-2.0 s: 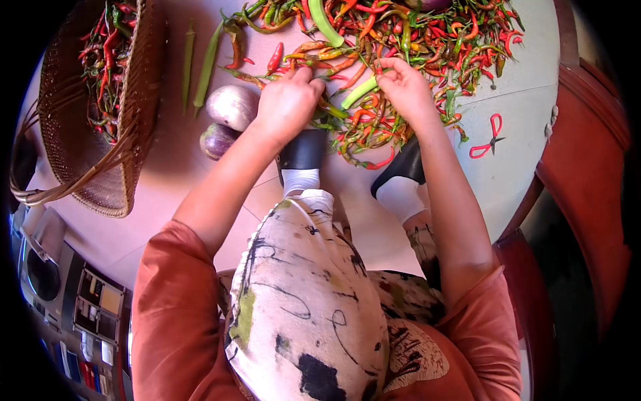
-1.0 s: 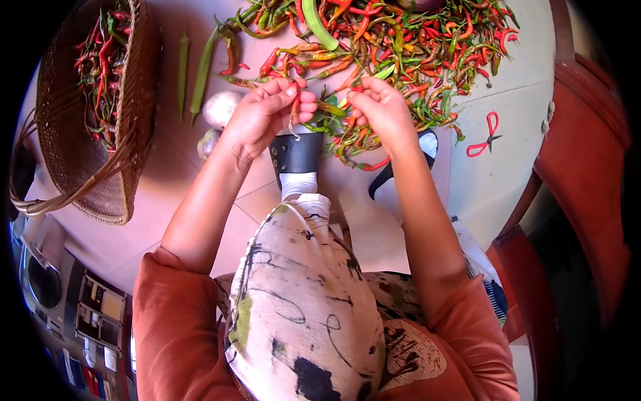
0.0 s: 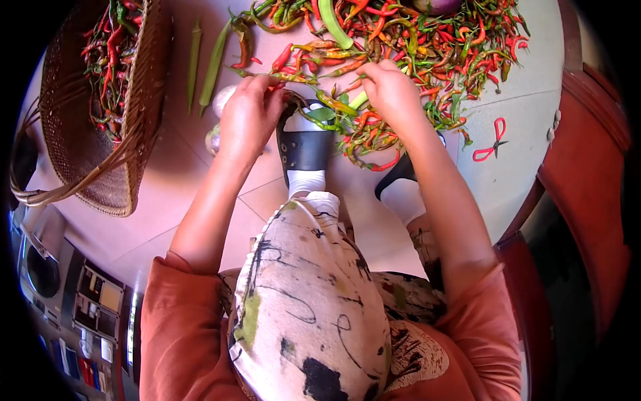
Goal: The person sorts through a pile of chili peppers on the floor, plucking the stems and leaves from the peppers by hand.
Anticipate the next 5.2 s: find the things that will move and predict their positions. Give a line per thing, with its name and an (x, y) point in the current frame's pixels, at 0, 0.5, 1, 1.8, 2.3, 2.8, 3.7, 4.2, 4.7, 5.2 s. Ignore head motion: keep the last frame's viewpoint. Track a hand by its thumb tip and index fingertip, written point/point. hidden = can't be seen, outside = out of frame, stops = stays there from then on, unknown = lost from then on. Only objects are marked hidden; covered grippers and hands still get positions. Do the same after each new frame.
long yellow-orange chili pepper: hidden hidden (396, 99) (359, 61) (372, 70) (377, 85) (347, 53) (317, 84) hidden hidden
handful of small red chili peppers: hidden hidden hidden hidden hidden hidden hidden (247, 72) (268, 62) (288, 53)
left hand: (280, 94)/(275, 83) (342, 62)/(336, 61) (349, 79)/(350, 70) (342, 94)/(351, 87) (344, 104)/(354, 100) (344, 108)/(350, 99) (330, 70)/(325, 65) (260, 72)/(271, 71) (303, 71)/(309, 64) (299, 61)/(300, 49)
right hand: (370, 76)/(370, 74) (372, 95)/(368, 86) (419, 89)/(417, 93) (374, 88)/(364, 84) (385, 68)/(372, 59) (397, 77)/(384, 70) (359, 53)/(370, 50) (364, 103)/(368, 100) (357, 54)/(367, 44) (377, 65)/(383, 64)

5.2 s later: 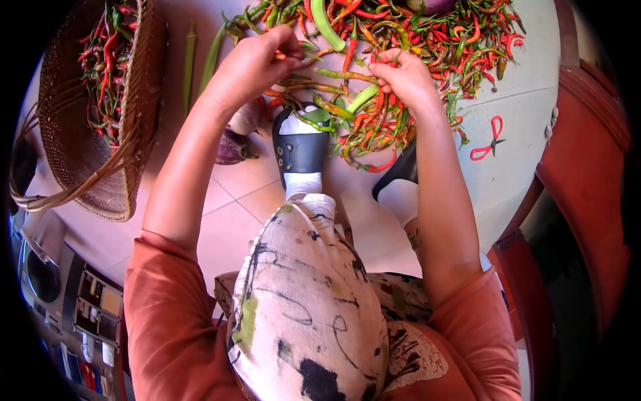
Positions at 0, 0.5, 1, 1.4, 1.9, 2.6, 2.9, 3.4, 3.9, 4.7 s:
handful of small red chili peppers: (281, 56) (268, 143) (231, 76) (236, 68) (266, 59) (290, 91) (301, 95) (296, 127) (56, 127) hidden
small curved red chili pepper: hidden hidden hidden (291, 81) (333, 81) (339, 79) (345, 72) (302, 129) hidden hidden
left hand: (292, 64)/(293, 52) (276, 125)/(280, 121) (246, 75)/(234, 76) (250, 66)/(239, 66) (267, 64)/(260, 60) (293, 69)/(304, 72) (302, 74)/(315, 72) (293, 84)/(317, 93) unknown
right hand: (370, 66)/(377, 65) (364, 81)/(367, 76) (288, 77)/(294, 70) (308, 82)/(317, 78) (341, 89)/(340, 88) (348, 88)/(335, 78) (355, 84)/(346, 76) (300, 147)/(296, 114) (337, 85)/(334, 70) (345, 79)/(343, 70)

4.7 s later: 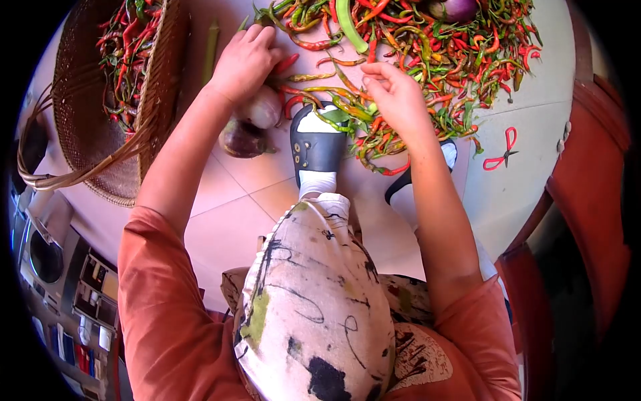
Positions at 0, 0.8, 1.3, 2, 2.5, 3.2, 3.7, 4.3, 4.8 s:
curved green okra: (348, 26) (348, 26) (348, 26) outside (308, 8) (232, 75) stops
curved green chili pepper: hidden hidden hidden (405, 54) (428, 70) (375, 74) (374, 84) (371, 100) (335, 91)
left hand: (269, 60)/(270, 56) (250, 126)/(245, 122) (270, 97)/(265, 89) (349, 40)/(363, 28) (370, 70)/(389, 52) (278, 70)/(272, 43) (365, 84)/(382, 68) (368, 102)/(381, 104) (339, 108)/(347, 100)
right hand: (367, 81)/(365, 72) (320, 95)/(317, 89) (302, 88)/(302, 81) (408, 73)/(420, 60) (419, 84)/(417, 68) (423, 77)/(417, 68) (414, 53)/(418, 43) (405, 55)/(405, 46) (426, 78)/(425, 71)

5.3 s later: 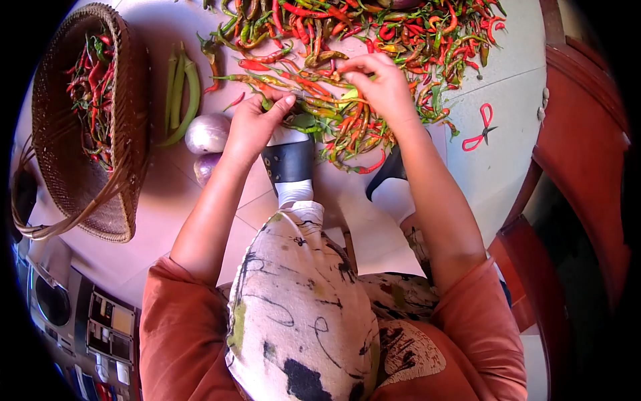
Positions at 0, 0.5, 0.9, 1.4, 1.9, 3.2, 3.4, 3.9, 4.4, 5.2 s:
curved green chili pepper: (267, 104) (307, 97) (290, 114) (293, 115) (295, 116) (316, 127) (317, 125) (309, 123) (75, 95) hidden
long olive-green chili pepper: hidden hidden hidden hidden hidden (361, 120) (359, 118) (360, 118) (85, 108) hidden
thin orange chili pepper: hidden hidden (404, 90) (359, 102) (357, 99) hidden hidden hidden hidden hidden
left hand: (291, 97)/(293, 102) (330, 97)/(331, 94) (314, 112)/(310, 120) (321, 115)/(315, 122) (320, 114)/(316, 123) (347, 140)/(353, 142) (346, 139)/(349, 138) (342, 137)/(339, 132) (48, 108)/(61, 63) (300, 37)/(299, 29)
right hand: (352, 77)/(350, 66) (367, 85)/(357, 77) (397, 105)/(398, 98) (361, 123)/(361, 119) (363, 106)/(374, 96) (376, 108)/(366, 93) (376, 106)/(365, 92) (374, 107)/(360, 90) (423, 81)/(419, 76) (363, 60)/(369, 52)

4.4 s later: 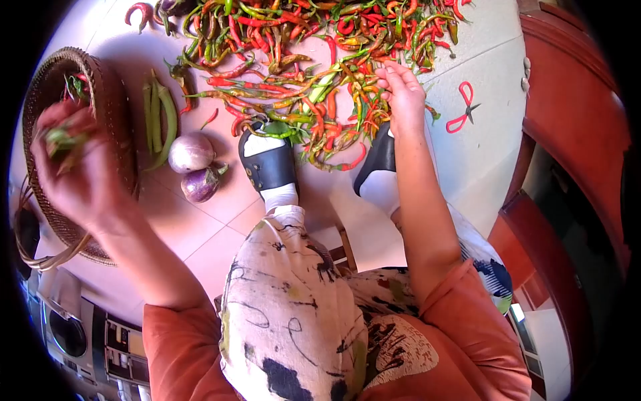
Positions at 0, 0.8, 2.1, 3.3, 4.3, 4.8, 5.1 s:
bunch of red chili peppers: hidden (260, 48) (262, 93) (262, 112) (243, 129) (276, 98) (273, 90)
left hand: (38, 153)/(43, 114) (257, 47)/(256, 40) (256, 79)/(265, 80) (242, 99)/(260, 89) (232, 95)/(237, 96) (282, 92)/(279, 86) (299, 90)/(300, 93)
right hand: (388, 68)/(384, 64) (324, 58)/(329, 49) (319, 58)/(317, 53) (278, 96)/(281, 88) (290, 61)/(297, 53) (348, 57)/(342, 52) (343, 82)/(340, 74)

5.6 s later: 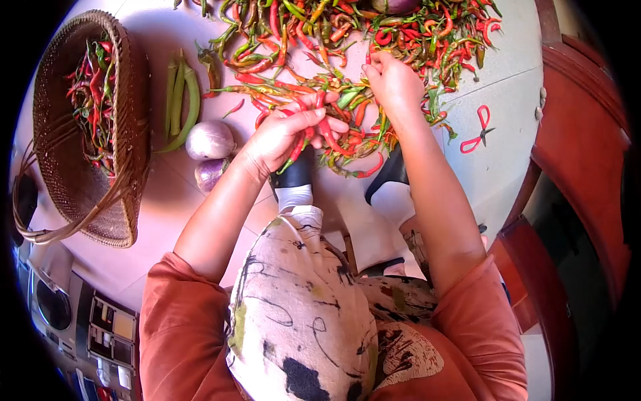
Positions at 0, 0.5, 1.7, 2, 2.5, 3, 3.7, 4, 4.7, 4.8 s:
bunch of red chili peppers: (311, 132) (305, 116) (292, 116) (307, 116) (75, 125) hidden hidden hidden hidden hidden
dark green-brown chili pepper: hidden hidden hidden hidden hidden hidden (335, 35) (321, 39) (293, 108) (284, 114)
left hand: (320, 110)/(336, 99) (308, 92)/(325, 87) (297, 89)/(305, 87) (301, 81)/(316, 79) (94, 85)/(101, 77) (288, 82)/(294, 73) (311, 92)/(319, 80) (301, 104)/(303, 103) (283, 88)/(303, 90) (275, 88)/(290, 91)
right hand: (366, 67)/(375, 60) (337, 85)/(340, 80) (355, 69)/(358, 58) (341, 88)/(343, 78) (342, 53)/(341, 43) (373, 66)/(375, 65) (337, 33)/(343, 26) (317, 50)/(326, 32) (301, 126)/(298, 93) (313, 79)/(312, 57)

